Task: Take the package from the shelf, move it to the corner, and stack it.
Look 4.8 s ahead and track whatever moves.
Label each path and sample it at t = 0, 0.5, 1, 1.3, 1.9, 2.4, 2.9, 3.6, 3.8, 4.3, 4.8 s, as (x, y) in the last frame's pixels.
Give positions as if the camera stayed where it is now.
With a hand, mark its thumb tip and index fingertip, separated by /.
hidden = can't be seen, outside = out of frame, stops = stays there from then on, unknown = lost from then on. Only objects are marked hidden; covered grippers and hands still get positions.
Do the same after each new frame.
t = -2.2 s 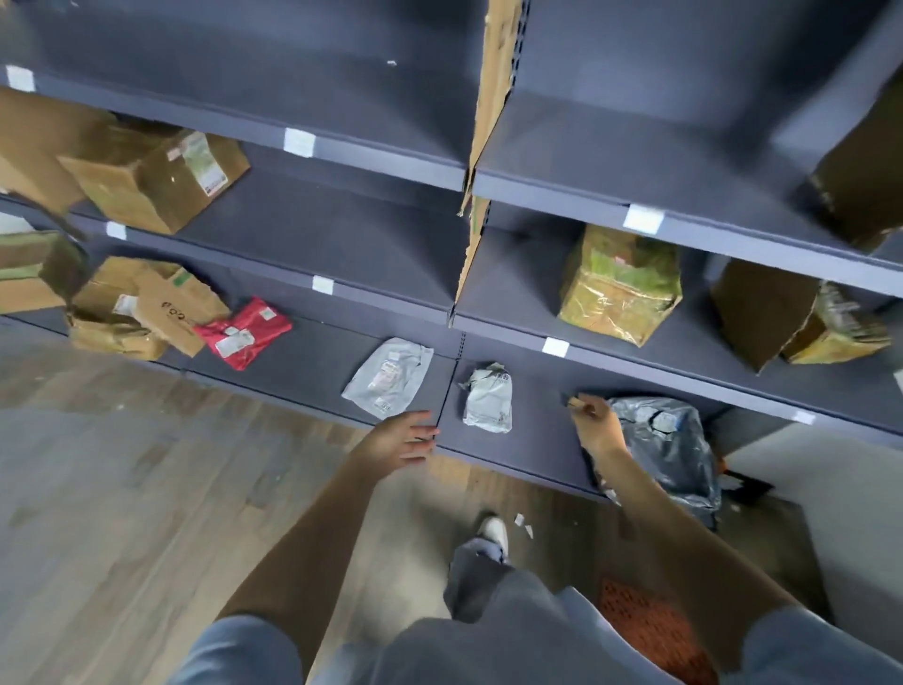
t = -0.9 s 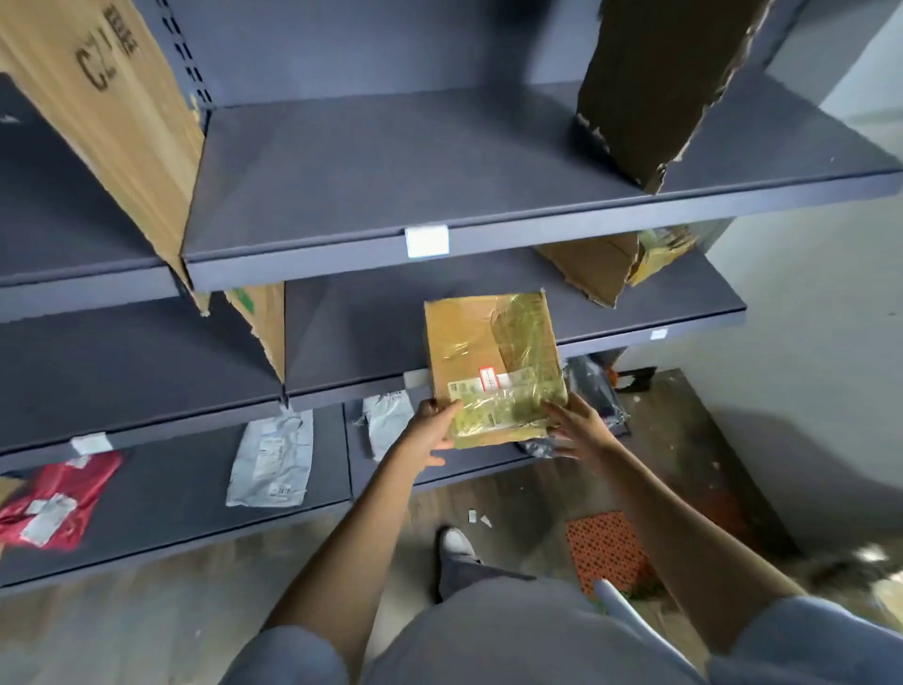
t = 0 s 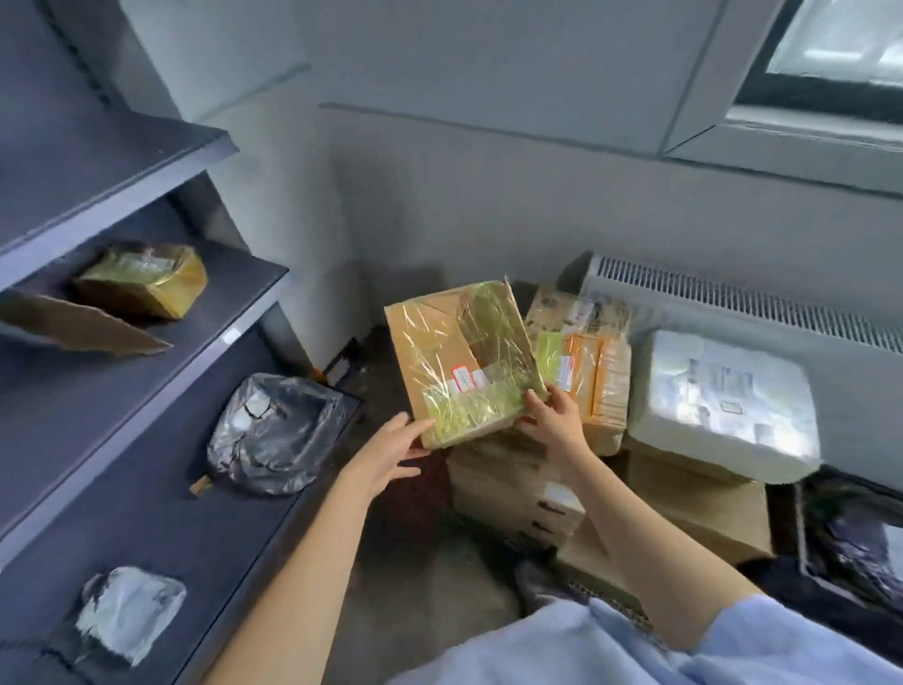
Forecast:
small cardboard box with yellow tape and label: (463, 362) (608, 262) (591, 288) stops
left hand: (434, 419)/(415, 413) (535, 346)/(530, 346) (510, 367)/(504, 375) (432, 440)/(431, 445) unknown
right hand: (526, 391)/(531, 381) (645, 292)/(645, 295) (612, 310)/(628, 315) (492, 365)/(485, 329) outside unknown

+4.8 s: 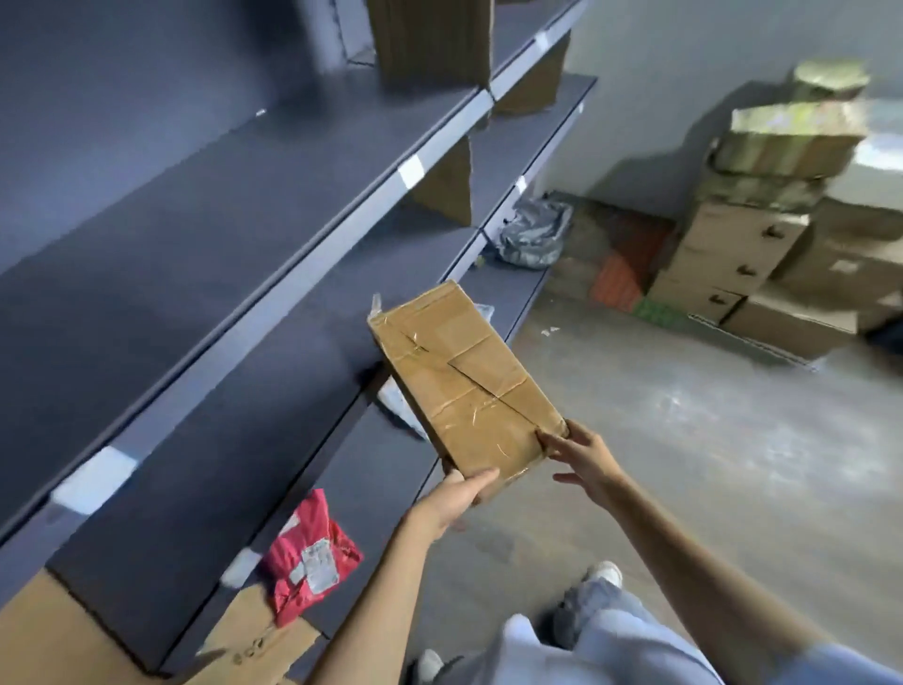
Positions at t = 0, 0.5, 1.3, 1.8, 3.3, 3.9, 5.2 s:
long plain brown cardboard box: (466, 384) (861, 322) outside outside outside outside outside
left hand: (496, 466)/(481, 471) (859, 390)/(840, 388) outside/(882, 207) outside outside outside (754, 422)/(724, 424)
right hand: (539, 431)/(538, 427) outside outside outside outside outside (686, 347)/(680, 361)

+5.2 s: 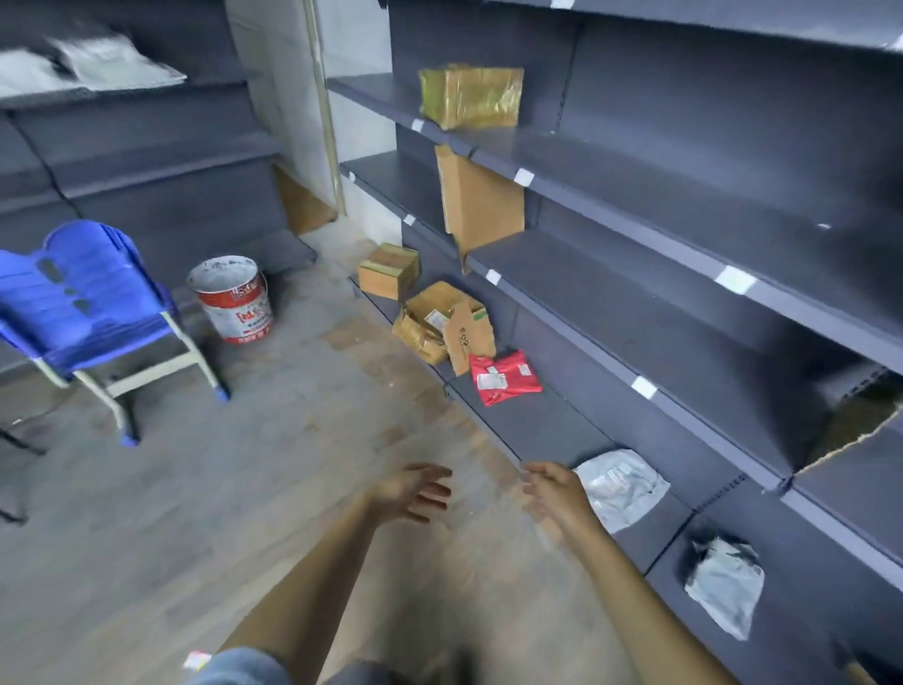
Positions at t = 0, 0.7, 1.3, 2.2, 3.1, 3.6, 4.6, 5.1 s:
box wrapped in yellow-green tape: (471, 96) (471, 96) (471, 96) (487, 101) (462, 574) outside hidden outside
left hand: (440, 470)/(450, 477) (328, 224)/(340, 235) (402, 94)/(411, 99) (465, 80)/(479, 95) (506, 521)/(471, 536) outside outside outside
right hand: (527, 477)/(517, 472) (405, 219)/(397, 214) (444, 96)/(459, 93) (467, 75)/(494, 100) (403, 592)/(416, 593) outside unknown

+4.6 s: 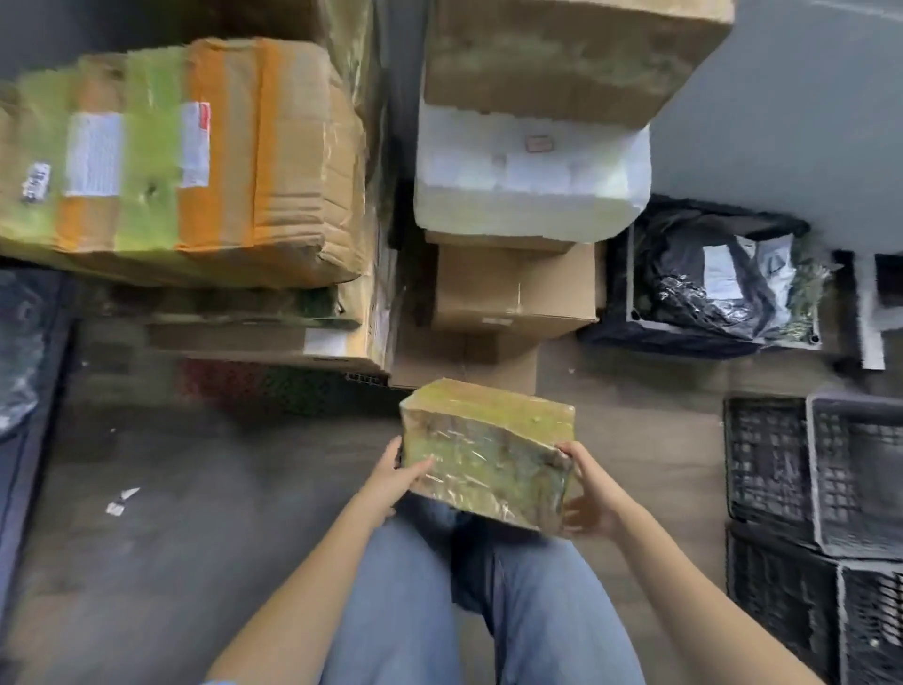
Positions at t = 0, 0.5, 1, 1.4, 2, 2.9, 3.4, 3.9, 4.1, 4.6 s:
box wrapped in yellow-green tape: (488, 453) (491, 351) (484, 354) stops
left hand: (435, 454)/(396, 434) (458, 364)/(437, 343) (387, 423)/(388, 408) outside unknown
right hand: (551, 445)/(545, 475) (540, 360)/(546, 361) (492, 355)/(480, 362) outside unknown

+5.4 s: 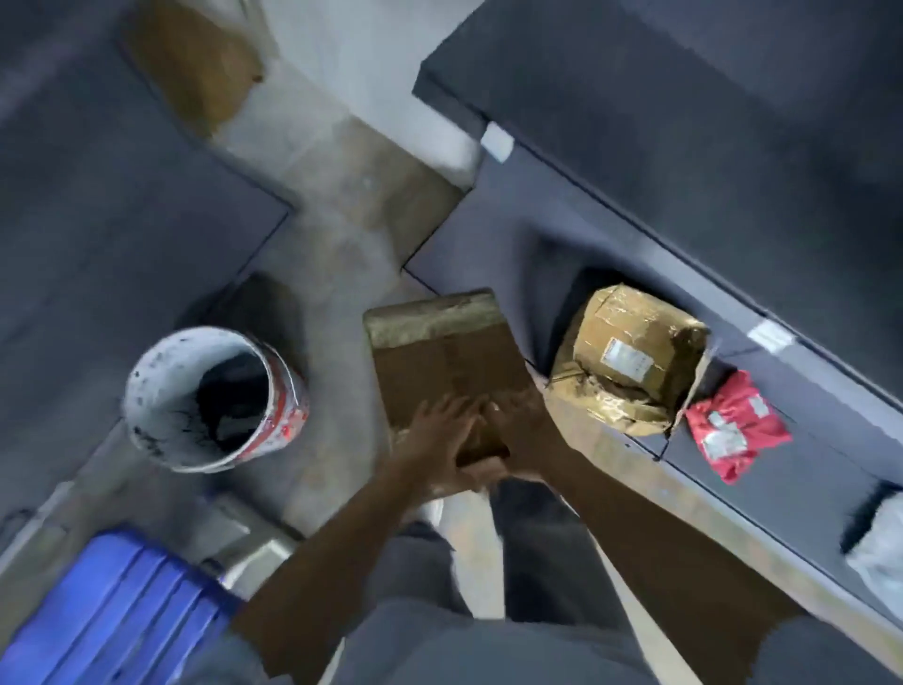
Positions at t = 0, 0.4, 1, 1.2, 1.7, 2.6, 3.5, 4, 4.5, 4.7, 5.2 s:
cardboard box with red print: (451, 388) (806, 635) outside outside outside outside outside outside hidden hidden hidden
left hand: (499, 469)/(484, 394) outside/(839, 683) outside outside outside outside outside outside outside outside outside
right hand: (487, 437)/(487, 392) outside outside outside outside outside outside outside outside outside outside

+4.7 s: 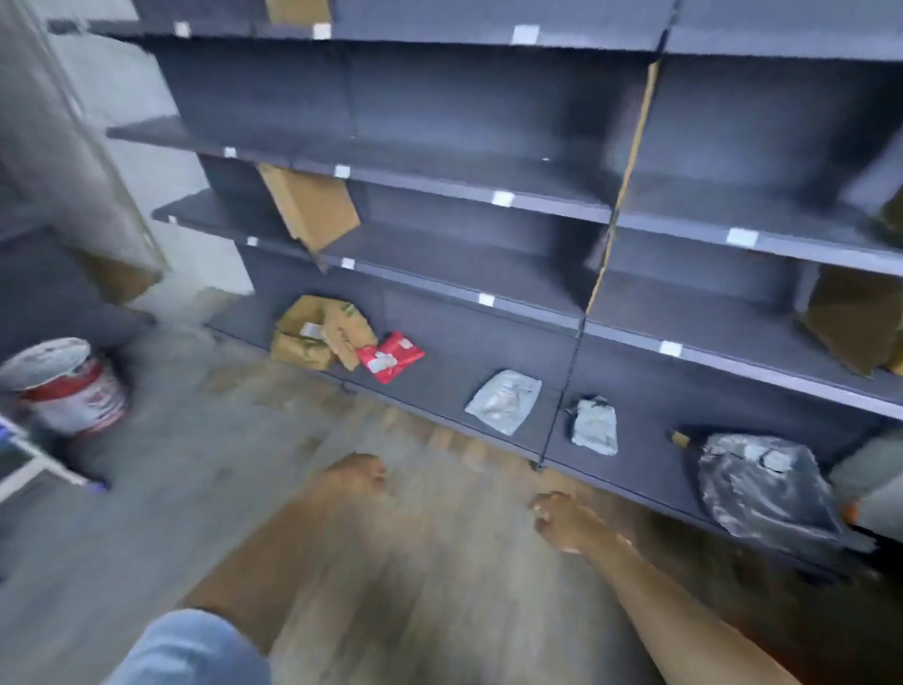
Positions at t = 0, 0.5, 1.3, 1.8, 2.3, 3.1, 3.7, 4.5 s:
crumpled brown box with white label: (308, 332) (308, 332) (308, 332) (308, 332) (311, 320) (307, 330) (229, 328) (361, 356)
left hand: (380, 483)/(378, 475) (277, 374)/(282, 375) (170, 311)/(180, 316) (195, 283)/(202, 290) (225, 334)/(231, 336) (234, 353)/(239, 357) (192, 309)/(199, 309) (306, 331)/(330, 328)
right hand: (538, 515)/(528, 504) (386, 373)/(377, 369) (259, 293)/(253, 290) (262, 283)/(262, 291) (271, 325)/(278, 323) (272, 332)/(272, 330) (222, 300)/(214, 300) (320, 334)/(331, 330)

